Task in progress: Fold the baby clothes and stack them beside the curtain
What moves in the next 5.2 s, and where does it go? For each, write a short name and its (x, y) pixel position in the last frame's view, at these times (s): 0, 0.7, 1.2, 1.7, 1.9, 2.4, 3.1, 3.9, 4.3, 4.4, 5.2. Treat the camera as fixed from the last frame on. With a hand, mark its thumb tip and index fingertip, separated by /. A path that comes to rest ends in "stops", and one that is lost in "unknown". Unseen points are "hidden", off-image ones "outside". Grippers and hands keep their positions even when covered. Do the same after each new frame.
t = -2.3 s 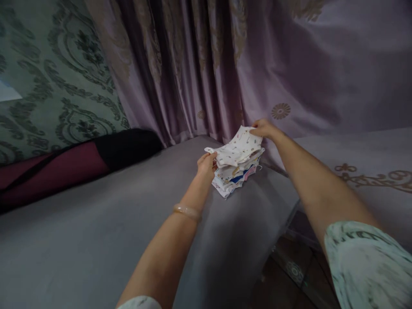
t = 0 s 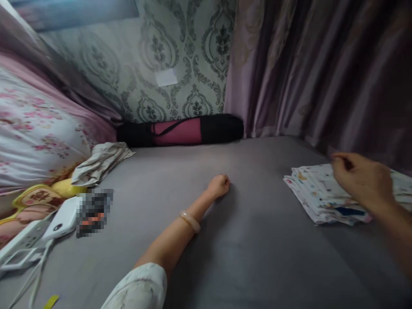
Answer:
white long-sleeved baby shirt with pastel dots: (103, 160) (103, 160) (103, 160) (101, 157) (103, 155) (102, 153) (147, 154) (205, 170) (206, 187) (205, 187) (207, 181)
left hand: (228, 183)/(230, 185) (173, 174)/(176, 176) (99, 178)/(103, 176) (91, 180)/(93, 177) (92, 180)/(92, 175) (83, 150)/(85, 145) (147, 138)/(151, 133) (185, 154)/(191, 150) (205, 170)/(209, 169) (204, 169)/(206, 168) (198, 177)/(192, 176)
right hand: (337, 162)/(330, 158) (200, 181)/(197, 182) (196, 179)/(195, 181) (195, 179)/(196, 181) (195, 179)/(196, 181) (196, 179)/(196, 182) (189, 172)/(187, 172) (223, 140)/(222, 147) (214, 169)/(211, 168) (206, 173)/(203, 170) (216, 161)/(221, 166)

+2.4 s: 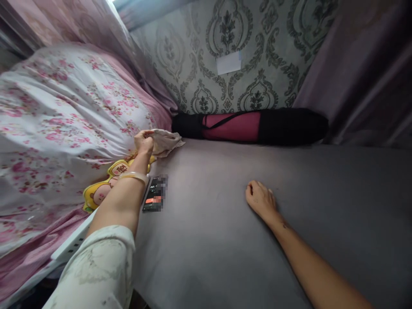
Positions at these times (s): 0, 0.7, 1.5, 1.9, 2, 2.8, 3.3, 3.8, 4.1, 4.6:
white long-sleeved baby shirt with pastel dots: (164, 142) (210, 152) (286, 189) (277, 208) (276, 208) (275, 198) (272, 199) (269, 202) (261, 196) (276, 147)
left hand: (151, 138)/(153, 133) (214, 135)/(218, 130) (259, 162)/(266, 157) (277, 185)/(280, 183) (275, 183)/(276, 182) (262, 190)/(254, 186) (250, 186)/(248, 184) (235, 172)/(232, 174) (234, 158)/(226, 161) (225, 94)/(223, 102)
right hand: (250, 188)/(249, 190) (248, 179)/(244, 178) (337, 154)/(324, 162) (293, 187)/(285, 183) (281, 190)/(273, 184) (289, 174)/(294, 182) (290, 176)/(293, 181) (305, 199)/(300, 196) (363, 196)/(336, 188) outside/(407, 93)

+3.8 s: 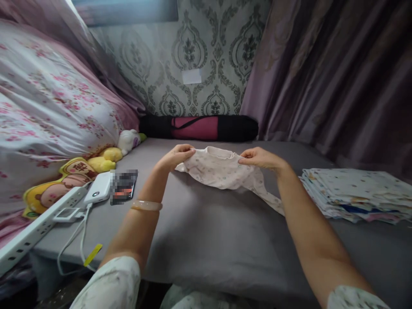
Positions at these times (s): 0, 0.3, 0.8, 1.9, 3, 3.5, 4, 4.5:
white long-sleeved baby shirt with pastel dots: (220, 169) (211, 160) (219, 130) (227, 150) (225, 137) (224, 148) (221, 198) (218, 202)
left hand: (197, 151)/(196, 154) (193, 133)/(189, 138) (185, 94)/(185, 99) (205, 125)/(203, 126) (200, 104)/(200, 108) (185, 112)/(186, 107) (193, 145)/(192, 147) (199, 163)/(197, 166)
right hand: (238, 162)/(237, 163) (249, 146)/(245, 148) (263, 97)/(260, 102) (252, 122)/(256, 125) (258, 107)/(259, 113) (277, 121)/(272, 118) (252, 147)/(250, 149) (236, 166)/(237, 168)

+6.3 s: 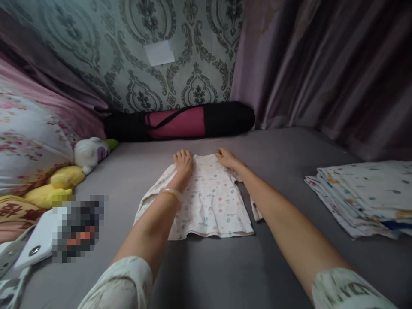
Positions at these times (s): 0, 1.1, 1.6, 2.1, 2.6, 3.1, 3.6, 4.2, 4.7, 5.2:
white long-sleeved baby shirt with pastel dots: (209, 196) (201, 192) (201, 190) (201, 190) (202, 190) (202, 191) (202, 191) (201, 190) (205, 193) (206, 194)
left hand: (188, 159)/(188, 156) (233, 170)/(233, 167) (234, 169)/(234, 165) (236, 173)/(237, 166) (238, 173)/(234, 164) (231, 170)/(230, 164) (234, 172)/(229, 164) (234, 173)/(228, 165) (254, 220)/(245, 210) (255, 231)/(249, 231)
right hand: (218, 154)/(218, 151) (269, 183)/(272, 183) (287, 169)/(284, 165) (280, 164)/(283, 167) (290, 170)/(286, 168) (237, 169)/(236, 161) (249, 172)/(251, 164) (272, 172)/(273, 165) (241, 181)/(238, 180) (242, 179)/(238, 180)

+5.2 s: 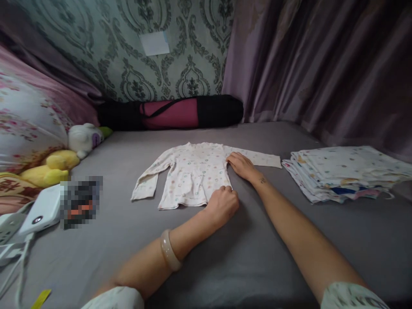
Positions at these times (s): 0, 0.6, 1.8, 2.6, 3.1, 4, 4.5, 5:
left hand: (237, 200)/(233, 202) (242, 205)/(239, 205) (168, 198)/(163, 203) (140, 185)/(132, 189) (124, 166)/(130, 164) (129, 167)/(128, 169) (122, 160)/(126, 159) (135, 160)/(139, 160)
right hand: (230, 161)/(226, 163) (232, 160)/(225, 160) (204, 187)/(205, 174) (202, 180)/(202, 178) (187, 165)/(188, 167) (179, 154)/(179, 159) (169, 156)/(170, 152) (166, 160)/(168, 153)

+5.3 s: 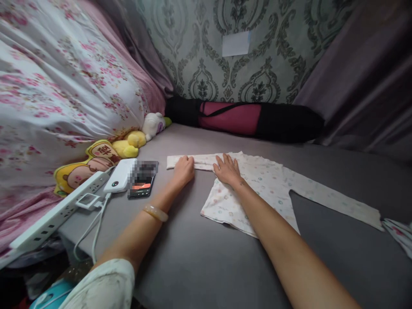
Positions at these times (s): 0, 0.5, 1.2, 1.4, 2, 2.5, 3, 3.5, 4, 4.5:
white long-sleeved baby shirt with pastel dots: (250, 189) (251, 190) (251, 187) (252, 188) (245, 190) (245, 190) (246, 191) (250, 192) (255, 195) (256, 195)
left hand: (191, 165)/(192, 164) (171, 166)/(177, 166) (203, 162)/(203, 157) (196, 161)/(194, 158) (218, 177)/(215, 178) (218, 174)/(217, 172) (216, 176)/(217, 175) (247, 202)/(243, 189) (231, 199)/(234, 189) (236, 209)/(236, 192)

